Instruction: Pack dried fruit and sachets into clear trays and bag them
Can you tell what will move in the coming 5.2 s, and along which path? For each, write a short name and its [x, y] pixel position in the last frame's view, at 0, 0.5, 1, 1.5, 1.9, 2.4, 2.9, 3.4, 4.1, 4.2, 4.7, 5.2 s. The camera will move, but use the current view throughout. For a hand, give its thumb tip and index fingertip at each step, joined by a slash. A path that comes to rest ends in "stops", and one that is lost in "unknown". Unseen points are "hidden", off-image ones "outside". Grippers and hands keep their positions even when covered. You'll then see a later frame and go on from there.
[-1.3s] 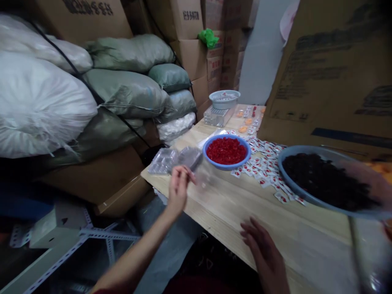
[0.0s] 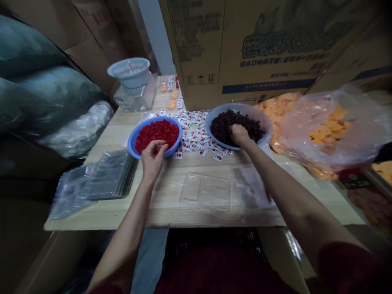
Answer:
red dried fruit piece: hidden hidden hidden hidden [200, 164] [217, 200] stops
left hand: [166, 147]/[166, 144] [222, 184]/[224, 185] [166, 144]/[166, 142] [164, 138]/[162, 137] [196, 164]/[198, 161] [190, 159]/[192, 157] [172, 145]/[171, 145] [172, 141]/[173, 139] [224, 203]/[226, 205] [219, 191]/[222, 193] [202, 156]/[202, 155] [204, 152]/[202, 151]
right hand: [232, 135]/[229, 135] [234, 161]/[235, 161] [225, 184]/[219, 184] [242, 132]/[240, 131] [246, 128]/[243, 127] [225, 190]/[223, 193] [222, 192]/[218, 192] [223, 210]/[218, 205] [234, 213]/[225, 211] [235, 213]/[227, 211] [218, 160]/[214, 160] [217, 161]/[216, 159]

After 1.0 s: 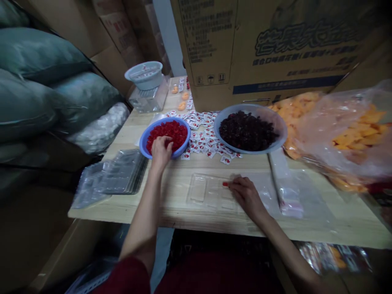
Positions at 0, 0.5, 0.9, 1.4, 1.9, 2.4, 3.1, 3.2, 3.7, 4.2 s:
red dried fruit piece: hidden hidden [206, 166] [222, 204] stops
left hand: [174, 144]/[174, 142] [173, 138]/[171, 138] [202, 166]/[204, 162] [196, 161]/[198, 159] [180, 145]/[179, 145] [179, 142]/[180, 140] [229, 208]/[231, 210] [224, 195]/[227, 197] [209, 157]/[209, 157] [212, 154]/[209, 152]
right hand: [231, 188]/[225, 188] [252, 135]/[250, 133] [257, 130]/[254, 130] [231, 194]/[229, 198] [228, 196]/[224, 196] [227, 215]/[223, 209] [239, 220]/[230, 217] [240, 219]/[232, 217] [225, 162]/[221, 162] [224, 163]/[224, 161]

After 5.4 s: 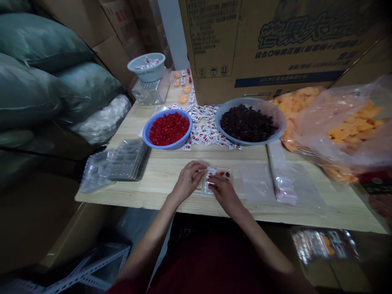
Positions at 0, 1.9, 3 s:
left hand: [205, 172]/[208, 168] [194, 168]/[191, 164] [195, 186]/[199, 186]
right hand: [213, 184]/[205, 182] [377, 124]/[390, 121] [205, 178]/[204, 171]

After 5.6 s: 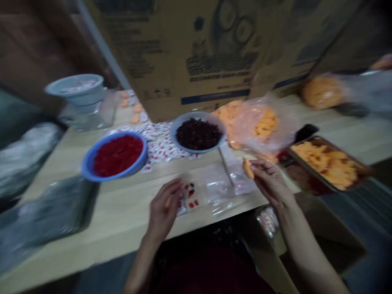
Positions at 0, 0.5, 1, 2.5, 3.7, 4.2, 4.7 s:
clear compartment tray: [181, 198] [181, 198] [181, 198] [181, 198] [181, 198] [174, 207] [177, 206]
clear plastic lid: hidden hidden hidden hidden hidden [43, 218] [14, 221]
red dried fruit piece: [187, 188] [187, 188] [187, 188] [187, 188] [187, 188] [182, 197] [179, 196]
dark dried fruit piece: [192, 185] [192, 185] [192, 185] [192, 185] [192, 185] [187, 196] [183, 195]
orange mango-shaped piece: [168, 203] [168, 203] [168, 203] [168, 203] [168, 203] [161, 221] [161, 220]
orange mango-shaped piece: [247, 168] [153, 194] [161, 205] [158, 209] [158, 209] [160, 209] [162, 206]
left hand: [177, 195]/[181, 186] [152, 197]/[154, 194] [157, 200]/[162, 197] [70, 205]/[67, 205] [70, 204]/[72, 205] [37, 214]/[45, 213] [48, 218]/[59, 217]
right hand: [252, 166]/[253, 162] [175, 185]/[175, 187] [170, 197]/[170, 197] [191, 192]/[190, 187] [199, 212]/[198, 203] [143, 242]/[149, 228] [50, 193]/[41, 196]

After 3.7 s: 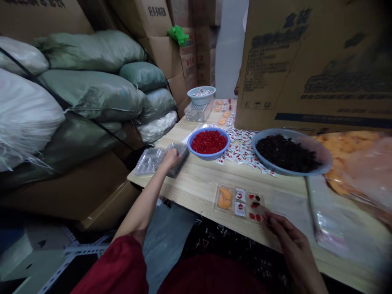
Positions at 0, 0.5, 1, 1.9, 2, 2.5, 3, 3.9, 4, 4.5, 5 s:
clear compartment tray: [239, 203] [237, 201] [239, 202] [239, 202] [239, 202] [239, 202] [239, 202] [236, 201] [236, 198] [238, 210] [241, 216]
clear plastic lid: hidden [172, 156] [166, 150] [165, 151] [165, 151] [163, 146] [222, 202] [236, 201] [236, 198] [238, 209] [242, 215]
red dried fruit piece: [252, 196] [249, 198] [246, 195] [246, 195] [246, 195] [246, 195] [247, 195] [248, 195] [248, 192] [251, 201] [256, 204]
red dried fruit piece: [252, 216] [252, 216] [252, 216] [252, 216] [252, 216] [252, 216] [250, 215] [246, 214] [246, 212] [250, 225] [258, 231]
dark dried fruit piece: [255, 204] [255, 204] [255, 204] [255, 204] [255, 204] [255, 204] [253, 204] [251, 204] [251, 202] [254, 213] [260, 215]
red dried fruit piece: [258, 217] [258, 217] [258, 217] [258, 217] [258, 217] [258, 217] [256, 217] [252, 217] [252, 214] [258, 222] [265, 230]
white and red sachet: [240, 195] [238, 194] [239, 196] [239, 196] [239, 196] [239, 196] [239, 196] [237, 194] [237, 192] [238, 202] [240, 207]
white and red sachet: [240, 209] [240, 209] [240, 209] [240, 209] [240, 209] [240, 209] [240, 209] [235, 207] [235, 205] [237, 218] [243, 228]
orange mango-shaped piece: [224, 203] [224, 204] [224, 203] [225, 201] [225, 201] [225, 201] [225, 201] [221, 200] [221, 198] [223, 210] [226, 223]
orange mango-shaped piece: [225, 193] [225, 194] [225, 194] [225, 194] [225, 194] [225, 194] [225, 194] [223, 192] [223, 191] [223, 200] [223, 210]
left hand: [180, 156]/[180, 157] [172, 152]/[173, 154] [177, 157]/[179, 159] [177, 152]/[177, 154] [175, 151]/[176, 153] [161, 144]/[163, 147] [199, 186]/[204, 177] [221, 185]/[220, 179] [220, 185]/[219, 177] [222, 200]/[217, 187] [229, 214]/[229, 208]
right hand: [271, 219]/[267, 213] [223, 204]/[223, 199] [181, 144]/[176, 144] [172, 149]/[174, 146] [169, 153]/[174, 146] [179, 156]/[179, 152] [253, 207]/[257, 192] [260, 207]/[262, 197] [260, 207]/[258, 195] [257, 218]/[257, 205] [265, 216]/[268, 199]

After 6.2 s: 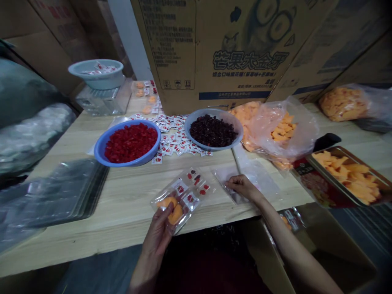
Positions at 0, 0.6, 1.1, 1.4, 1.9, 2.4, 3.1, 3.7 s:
clear compartment tray: [183, 197] [185, 199] [201, 197] [210, 202] [213, 205] [215, 202] [221, 199] [216, 203]
clear plastic lid: [183, 197] [185, 200] [202, 197] [211, 202] [214, 205] [216, 203] [222, 200] [216, 203]
clear packaging bag: [230, 182] [235, 186] [234, 189] [230, 191] [223, 195] [223, 197] [221, 200] [215, 203]
red dried fruit piece: [189, 176] [190, 177] [207, 178] hidden hidden hidden hidden hidden
dark dried fruit piece: [194, 171] [194, 173] [211, 175] hidden hidden hidden hidden hidden
red dried fruit piece: [203, 192] [203, 191] [219, 192] hidden hidden hidden hidden hidden
dark dried fruit piece: [197, 179] [198, 181] [214, 181] hidden hidden hidden hidden hidden
red dried fruit piece: [206, 187] [207, 187] [222, 189] hidden hidden hidden hidden hidden
white and red sachet: [180, 188] [181, 189] [199, 187] [208, 194] [211, 196] [212, 193] [219, 193] [213, 195]
white and red sachet: [190, 200] [192, 201] [208, 199] [218, 207] [220, 211] [221, 206] stops
orange mango-shaped piece: [175, 215] [176, 216] [193, 211] [203, 219] [204, 221] [207, 217] [211, 216] hidden
orange mango-shaped piece: [167, 203] [168, 205] [185, 200] [194, 207] [196, 207] [198, 204] [206, 202] [201, 205]
left hand: [174, 205]/[173, 193] [175, 207]/[174, 195] [195, 200]/[194, 195] [205, 209]/[200, 199] [209, 211]/[207, 206] [208, 205]/[207, 202] [204, 216]/[204, 212] [188, 215]/[191, 211]
right hand: [224, 183]/[232, 191] [228, 188]/[234, 191] [232, 186]/[237, 187] [232, 186]/[232, 185] [231, 182]/[230, 185] [235, 195]/[233, 197] [221, 216]/[219, 222] [201, 227]/[198, 232]

